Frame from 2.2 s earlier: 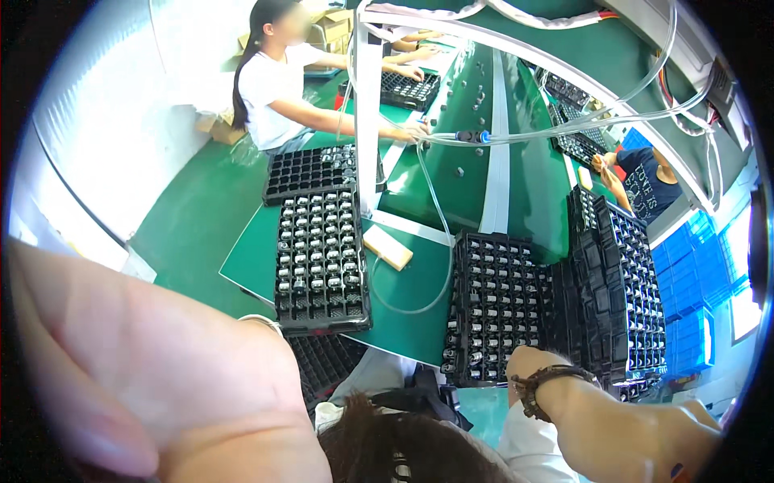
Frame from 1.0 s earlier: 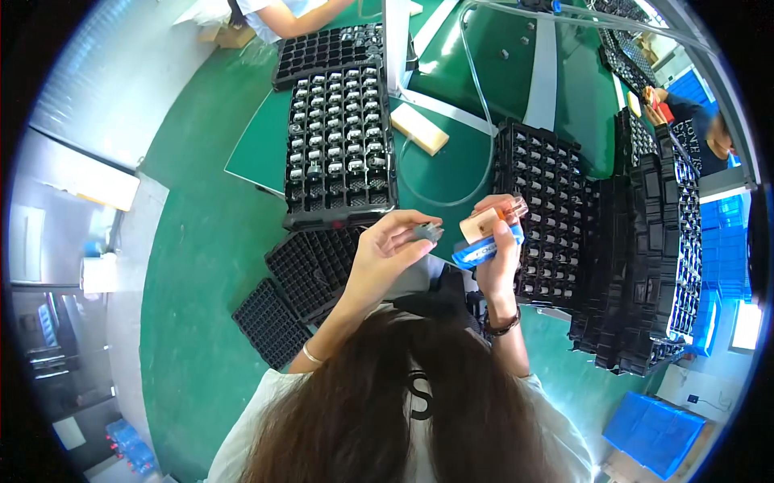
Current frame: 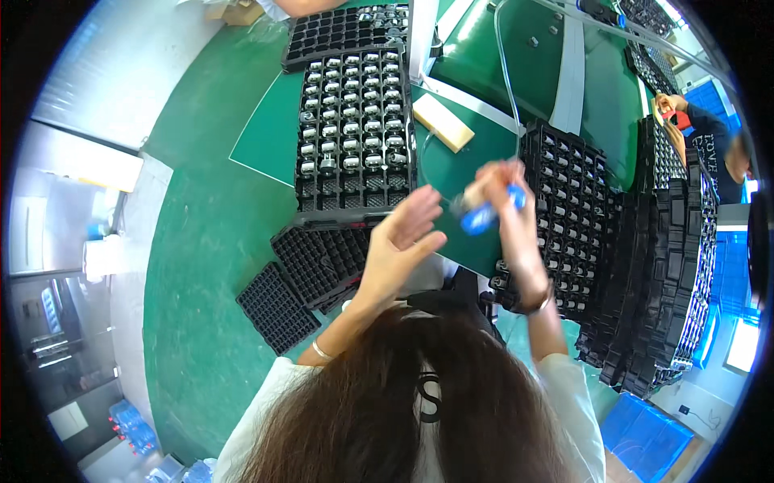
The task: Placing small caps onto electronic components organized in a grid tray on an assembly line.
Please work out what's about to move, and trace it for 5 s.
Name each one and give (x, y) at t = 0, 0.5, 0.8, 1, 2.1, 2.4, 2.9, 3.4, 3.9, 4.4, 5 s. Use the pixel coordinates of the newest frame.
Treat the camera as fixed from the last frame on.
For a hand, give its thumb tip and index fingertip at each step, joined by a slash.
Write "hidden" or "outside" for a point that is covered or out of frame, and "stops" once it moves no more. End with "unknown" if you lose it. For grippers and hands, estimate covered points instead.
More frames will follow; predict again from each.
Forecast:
blue and beige handheld tester with battery: (486, 205) (462, 104) (456, 108) (456, 108) (541, 64) (548, 63) (524, 174) (509, 205) (472, 120) (458, 108) (459, 101)
small grey metal component with pins: (460, 205) hidden hidden hidden hidden hidden (556, 57) stops
small grey metal component with pins: hidden hidden hidden hidden (383, 120) (418, 127) (488, 184) (482, 219) (454, 131) hidden hidden
small grey metal component with pins: hidden hidden hidden hidden hidden hidden hidden (400, 162) (395, 162) (393, 158) (417, 155)
left hand: (443, 235)/(430, 192) (356, 184)/(353, 164) (364, 177)/(362, 155) (363, 174)/(363, 159) (352, 146)/(355, 147) (390, 156)/(396, 147) (469, 182)/(483, 150) (471, 216)/(469, 162) (397, 168)/(393, 149) (402, 164)/(403, 153) (402, 143)/(421, 140)
right hand: (488, 180)/(489, 183) (446, 113)/(462, 97) (471, 156)/(483, 121) (458, 149)/(473, 117) (531, 60)/(540, 60) (537, 56)/(546, 53) (532, 159)/(505, 154) (513, 192)/(489, 185) (462, 111)/(468, 108) (475, 104)/(487, 92) (440, 110)/(448, 103)

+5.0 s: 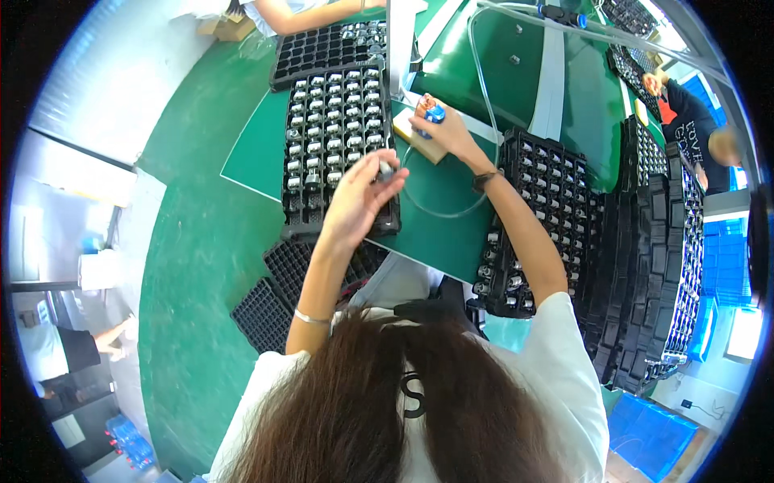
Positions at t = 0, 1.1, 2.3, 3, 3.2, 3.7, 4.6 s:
blue and beige handheld tester with battery: (431, 115) (531, 75) (435, 123) (426, 122) (428, 123) (511, 90) (512, 125)
small grey metal component with pins: (386, 170) (435, 192) hidden hidden hidden hidden (491, 68)
small grey metal component with pins: (334, 178) (334, 178) (325, 208) (322, 183) (324, 177) (345, 194) (430, 183)
left hand: (373, 160)/(392, 155) (430, 194)/(440, 179) (343, 197)/(339, 182) (331, 183)/(328, 176) (328, 180)/(325, 176) (328, 188)/(339, 185) (427, 185)/(430, 161)
right hand: (412, 125)/(421, 117) (525, 60)/(524, 67) (420, 119)/(433, 119) (456, 117)/(459, 109) (418, 145)/(428, 116) (489, 104)/(492, 82) (509, 109)/(497, 108)

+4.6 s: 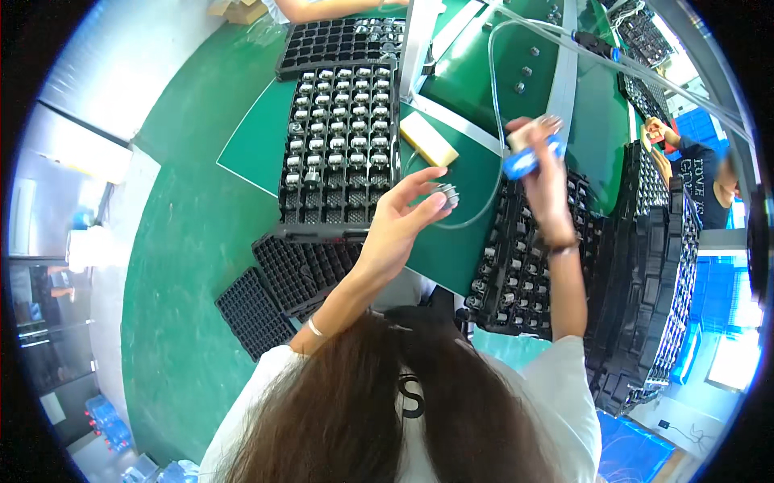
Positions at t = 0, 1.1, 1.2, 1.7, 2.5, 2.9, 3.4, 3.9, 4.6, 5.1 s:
blue and beige handheld tester with battery: (532, 147) (465, 233) (457, 211) (452, 129) (447, 130) (442, 130) (453, 134) (523, 86) (536, 112) (505, 217)
small grey metal component with pins: (445, 197) (424, 247) (421, 233) hidden hidden hidden hidden hidden (517, 92) (517, 92)
small grey metal component with pins: (311, 176) (311, 176) (311, 176) (307, 176) (302, 174) (316, 179) (385, 208) (415, 226) (435, 204) (453, 222)
left hand: (441, 197)/(446, 172) (435, 244)/(431, 211) (425, 240)/(413, 202) (315, 181)/(311, 167) (315, 173)/(313, 166) (307, 174)/(315, 167) (372, 204)/(386, 192) (412, 230)/(419, 212) (423, 202)/(439, 198) (446, 229)/(457, 214)
right hand: (532, 131)/(519, 127) (461, 221)/(447, 214) (449, 202)/(437, 199) (433, 135)/(450, 118) (437, 148)/(454, 129) (434, 145)/(450, 137) (440, 141)/(441, 137) (514, 83)/(524, 84) (541, 97)/(535, 101) (516, 201)/(498, 188)

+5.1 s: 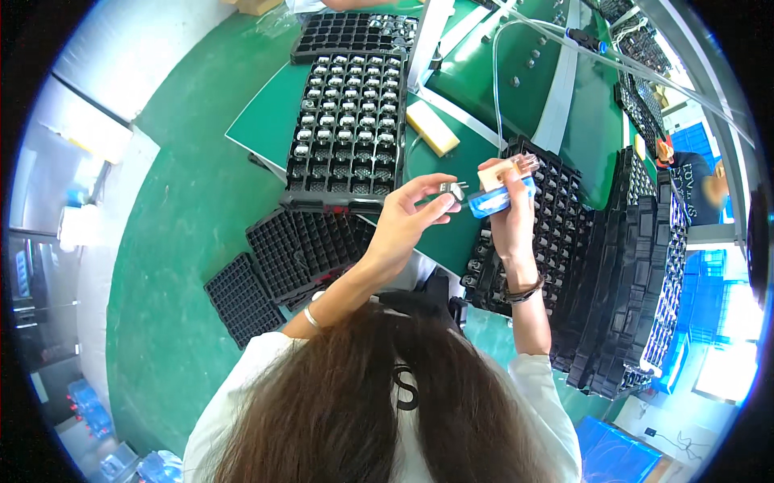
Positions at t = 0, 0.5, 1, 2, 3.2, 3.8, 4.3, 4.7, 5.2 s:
blue and beige handheld tester with battery: (502, 187) (481, 200) (476, 205) (443, 119) (447, 124) (443, 119) (537, 97) (530, 90) (521, 152)
small grey metal component with pins: (452, 192) (451, 199) (447, 201) hidden hidden hidden hidden hidden (514, 77)
small grey metal component with pins: (301, 151) (301, 151) (301, 151) (296, 145) (370, 174) (379, 185) (394, 185) (413, 184) (449, 175)
left hand: (447, 196)/(456, 185) (442, 202)/(439, 180) (444, 211)/(439, 186) (288, 140)/(291, 135) (355, 174)/(370, 164) (366, 185)/(376, 170) (382, 185)/(396, 178) (402, 187)/(416, 180) (443, 181)/(451, 169)
right hand: (512, 171)/(495, 162) (491, 180)/(471, 178) (480, 190)/(463, 186) (449, 152)/(460, 120) (434, 132)/(449, 115) (432, 129)/(445, 113) (523, 91)/(532, 94) (517, 87)/(531, 86) (527, 131)/(508, 129)

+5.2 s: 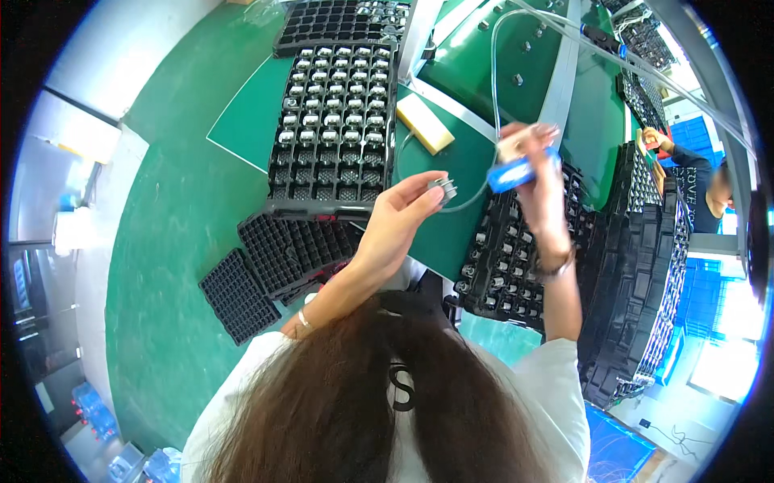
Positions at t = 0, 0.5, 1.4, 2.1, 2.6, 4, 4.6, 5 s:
blue and beige handheld tester with battery: (522, 159) (482, 215) (459, 131) (441, 114) (442, 109) (485, 191) (449, 197) (446, 119)
small grey metal component with pins: (443, 190) (437, 235) (430, 141) hidden hidden (523, 90) stops
small grey metal component with pins: (374, 136) (374, 136) (374, 136) (371, 132) (377, 118) (446, 188) (419, 200) hidden
left hand: (437, 192)/(446, 177) (443, 224)/(446, 204) (383, 148)/(379, 128) (379, 141)/(377, 134) (367, 114)/(371, 113) (446, 192)/(450, 177) (408, 213)/(404, 190) (361, 139)/(360, 134)
right hand: (530, 138)/(510, 133) (486, 201)/(464, 193) (446, 124)/(451, 119) (448, 152)/(463, 120) (431, 110)/(437, 109) (478, 186)/(470, 169) (436, 197)/(434, 184) (428, 120)/(445, 113)

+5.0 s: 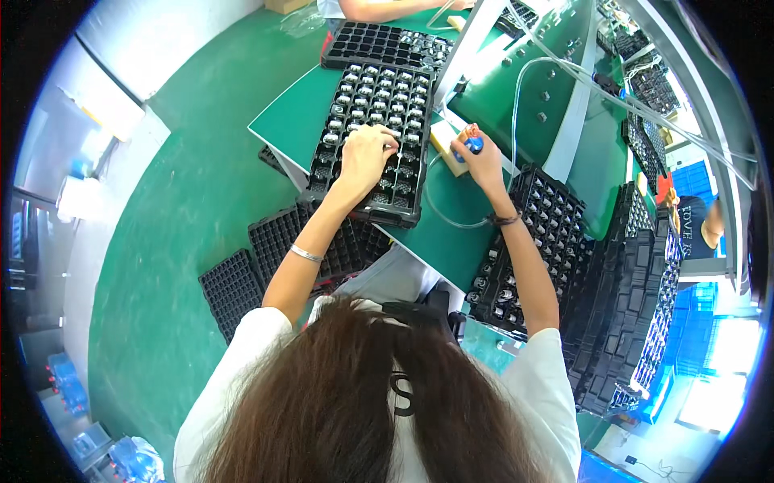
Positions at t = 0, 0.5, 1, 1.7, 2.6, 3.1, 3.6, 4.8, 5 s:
blue and beige handheld tester with battery: (469, 144) (465, 137) (467, 138) (464, 141) (495, 127) (463, 139) (536, 128) (492, 208) (481, 219)
small grey metal component with pins: hidden hidden hidden hidden (477, 127) (496, 125) (513, 124) (534, 117) (534, 117)
small grey metal component with pins: (388, 144) (394, 138) (422, 215) (423, 227) (425, 234) (422, 233) (429, 227) (462, 209) (452, 221)
left hand: (395, 151)/(393, 147) (388, 130)/(390, 131) (420, 199)/(427, 198) (416, 221)/(434, 213) (418, 230)/(435, 219) (416, 230)/(431, 219) (423, 225)/(432, 216) (459, 215)/(463, 207) (452, 226)/(457, 216)
right hand: (454, 143)/(469, 138) (482, 162)/(497, 141) (454, 148)/(468, 136) (453, 152)/(469, 150) (486, 124)/(498, 121) (447, 161)/(473, 131) (526, 120)/(525, 118) (501, 192)/(478, 189) (486, 206)/(465, 203)

